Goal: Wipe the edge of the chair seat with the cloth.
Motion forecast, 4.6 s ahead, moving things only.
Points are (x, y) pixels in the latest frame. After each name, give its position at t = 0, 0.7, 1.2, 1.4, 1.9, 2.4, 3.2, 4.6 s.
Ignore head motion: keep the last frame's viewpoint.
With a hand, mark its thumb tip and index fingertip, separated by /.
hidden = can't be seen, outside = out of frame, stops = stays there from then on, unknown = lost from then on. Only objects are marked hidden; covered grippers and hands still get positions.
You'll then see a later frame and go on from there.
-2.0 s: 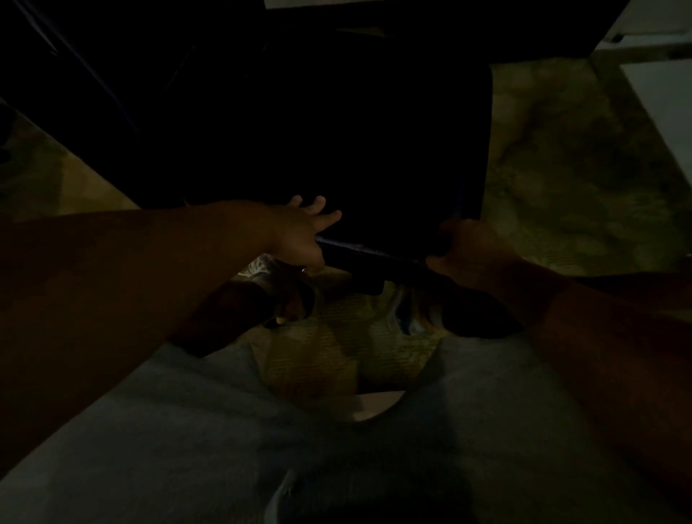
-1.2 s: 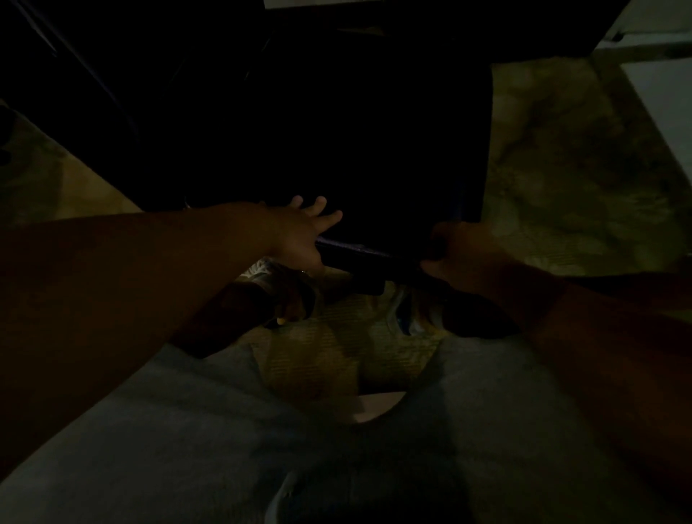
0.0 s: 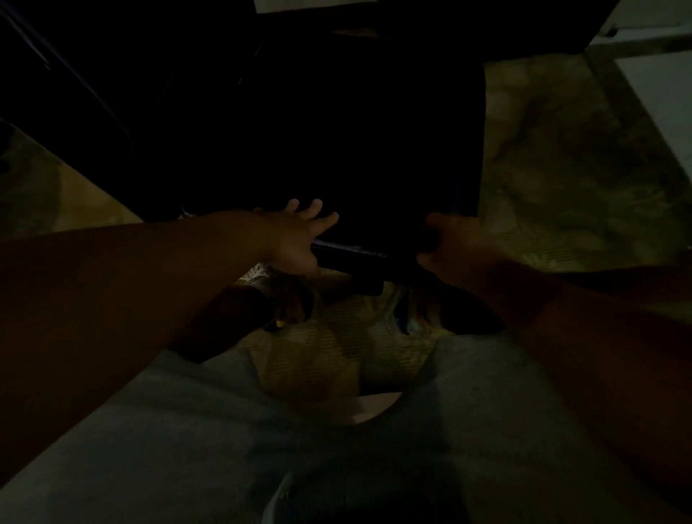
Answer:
small dark red cloth: (428, 239) (425, 237) (423, 241) (422, 237) (422, 240) (417, 243) (413, 239) (407, 238)
left hand: (315, 274)/(331, 210) (318, 273)/(333, 208) (290, 252)/(293, 239) (272, 255)/(299, 259) (249, 254)/(295, 256) (250, 249)/(296, 253) (236, 250)/(274, 251) (234, 245)/(270, 246)
right hand: (418, 250)/(418, 226) (421, 250)/(417, 222) (417, 255)/(413, 234) (416, 243)/(414, 231) (414, 243)/(417, 236) (411, 251)/(414, 246) (403, 243)/(412, 238) (398, 244)/(404, 239)

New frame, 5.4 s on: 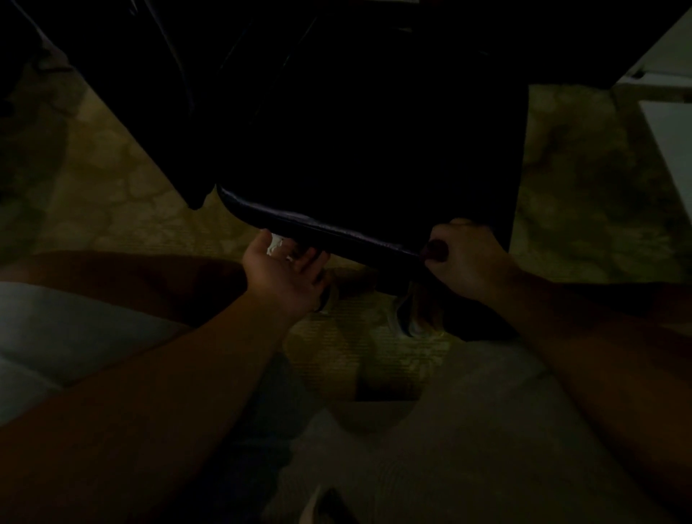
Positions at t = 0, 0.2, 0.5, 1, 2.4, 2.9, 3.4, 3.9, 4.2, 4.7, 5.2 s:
small dark red cloth: (435, 251) (444, 244) (436, 248) (435, 243) (426, 247) (422, 246) (430, 234) (431, 230) (432, 231) (435, 237) (441, 235)
left hand: (274, 231)/(304, 236) (272, 230)/(296, 233) (270, 228)/(298, 232) (269, 228)/(300, 231) (264, 223)/(288, 225) (265, 224)/(288, 225) (267, 222)/(290, 223) (270, 221)/(290, 220) (282, 219)/(302, 216) (277, 227)/(302, 231) (244, 227)/(272, 223)
right hand: (426, 254)/(432, 248) (433, 247)/(440, 241) (425, 255)/(431, 244) (425, 248)/(434, 241) (414, 253)/(419, 242) (410, 250)/(417, 242) (420, 238)/(426, 230) (417, 235)/(424, 226) (421, 235)/(426, 227) (425, 238)/(430, 232) (431, 241)/(437, 232)

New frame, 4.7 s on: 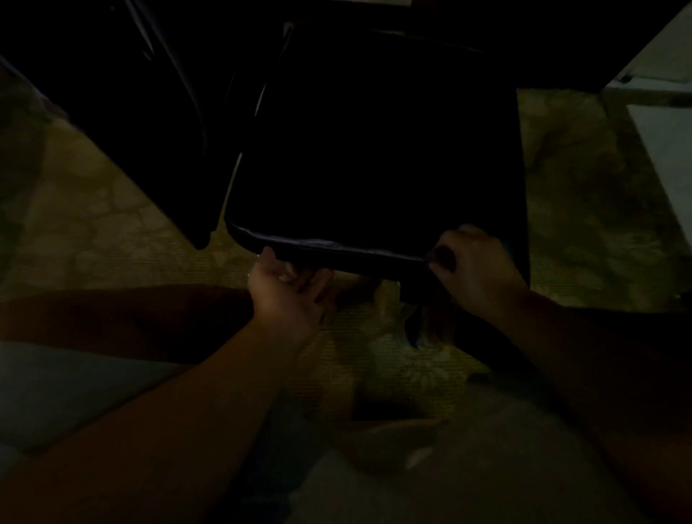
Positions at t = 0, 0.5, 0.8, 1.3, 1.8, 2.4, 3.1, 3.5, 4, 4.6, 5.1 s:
small dark red cloth: (442, 258) (448, 256) (446, 256) (440, 256) (444, 242) (433, 252) (439, 239) (427, 255) (428, 247) (420, 253) (419, 247)
left hand: (276, 252)/(302, 255) (240, 253)/(270, 246) (239, 254)/(270, 247) (242, 252)/(271, 247) (243, 252)/(272, 244) (248, 249)/(275, 242) (246, 251)/(274, 242) (250, 251)/(273, 240) stops
right hand: (432, 260)/(436, 253) (437, 262)/(444, 253) (435, 263)/(442, 255) (429, 263)/(437, 254) (434, 247)/(444, 240) (422, 257)/(429, 246) (428, 244)/(438, 238) (414, 259)/(424, 253) (417, 252)/(427, 245) (409, 257)/(419, 249) (408, 252)/(418, 244)

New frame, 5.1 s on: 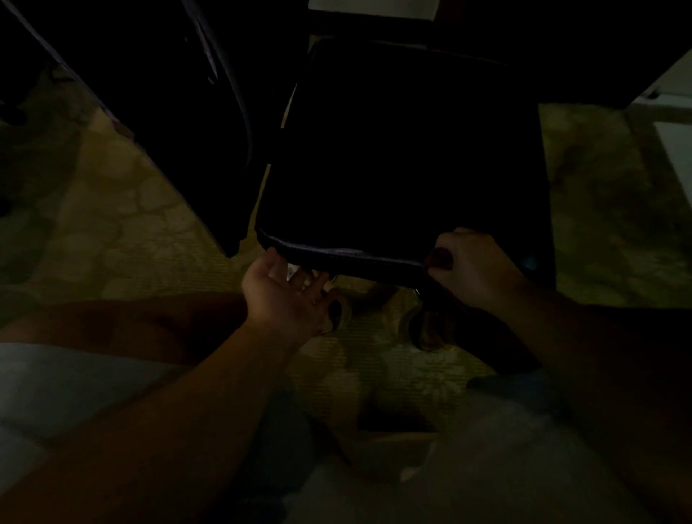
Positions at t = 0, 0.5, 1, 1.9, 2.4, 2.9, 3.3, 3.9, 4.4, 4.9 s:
small dark red cloth: (439, 259) (436, 255) (440, 247) (430, 253) (431, 249) (423, 249) (423, 242) (422, 243) (420, 243) (409, 253)
left hand: (279, 254)/(298, 245) (283, 250)/(299, 240) (283, 250)/(300, 239) (290, 250)/(307, 235) (288, 249)/(304, 235) (287, 250)/(304, 237) (289, 246)/(305, 237) (248, 229)/(275, 237) (290, 262)/(302, 251) (323, 300)/(278, 245)
right hand: (428, 264)/(438, 257) (426, 259)/(435, 253) (430, 250)/(442, 245) (419, 256)/(430, 252) (423, 251)/(432, 247) (414, 252)/(421, 243) (414, 245)/(424, 236) (412, 247)/(420, 232) (412, 246)/(422, 238) (400, 257)/(406, 240)

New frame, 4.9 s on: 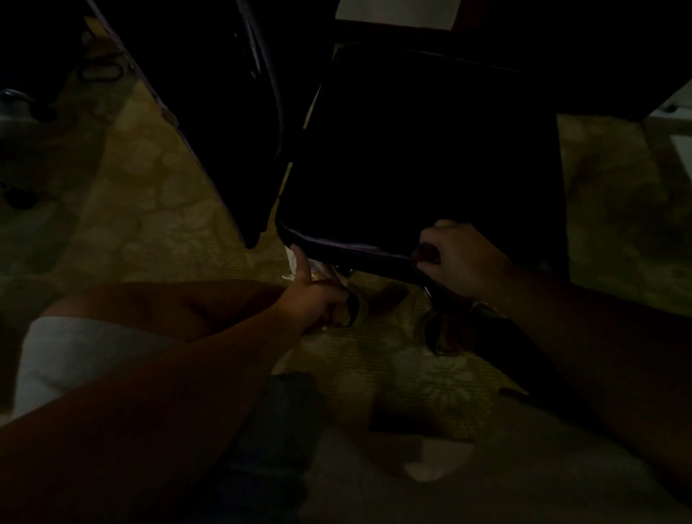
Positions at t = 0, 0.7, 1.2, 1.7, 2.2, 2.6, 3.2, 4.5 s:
small dark red cloth: (426, 254) (427, 242) (419, 251) (413, 251) (417, 241) (407, 253) (402, 255) (404, 231)
right hand: (417, 258)/(423, 242) (420, 245)/(428, 233) (411, 256)/(419, 245) (407, 251)/(415, 243) (409, 241)/(420, 231) (397, 254)/(405, 240) (392, 255)/(398, 241) (397, 232)/(406, 221)

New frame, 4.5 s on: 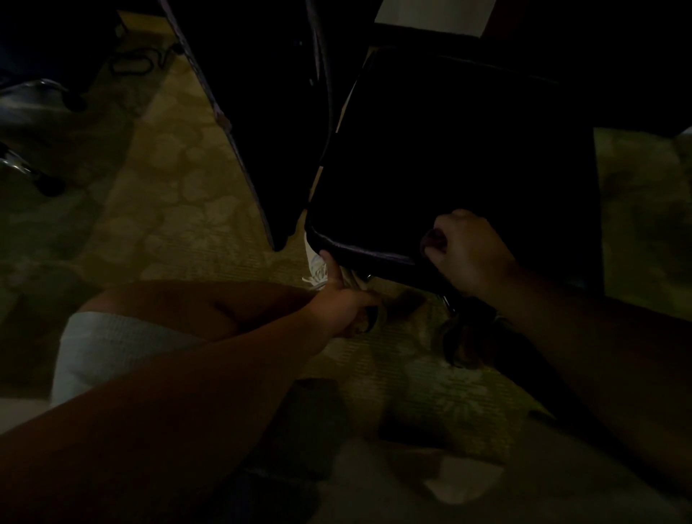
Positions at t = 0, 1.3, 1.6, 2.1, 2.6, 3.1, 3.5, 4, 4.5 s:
small dark red cloth: (434, 241) (414, 254) (416, 257) (418, 244) (408, 260) (406, 253) (403, 251) (403, 253) (405, 235)
left hand: (372, 297)/(319, 247) (371, 297)/(320, 247) (369, 297)/(320, 247) (373, 298)/(321, 247) (373, 292)/(325, 248) (373, 297)/(340, 254) (374, 297)/(323, 250) (372, 295)/(318, 243) (357, 293)/(325, 247)
right hand: (427, 243)/(436, 231) (407, 258)/(413, 243) (408, 261)/(414, 247) (412, 245)/(420, 235) (401, 262)/(403, 246) (399, 256)/(404, 243) (396, 258)/(400, 243) (396, 259)/(400, 245) (398, 239)/(404, 226)

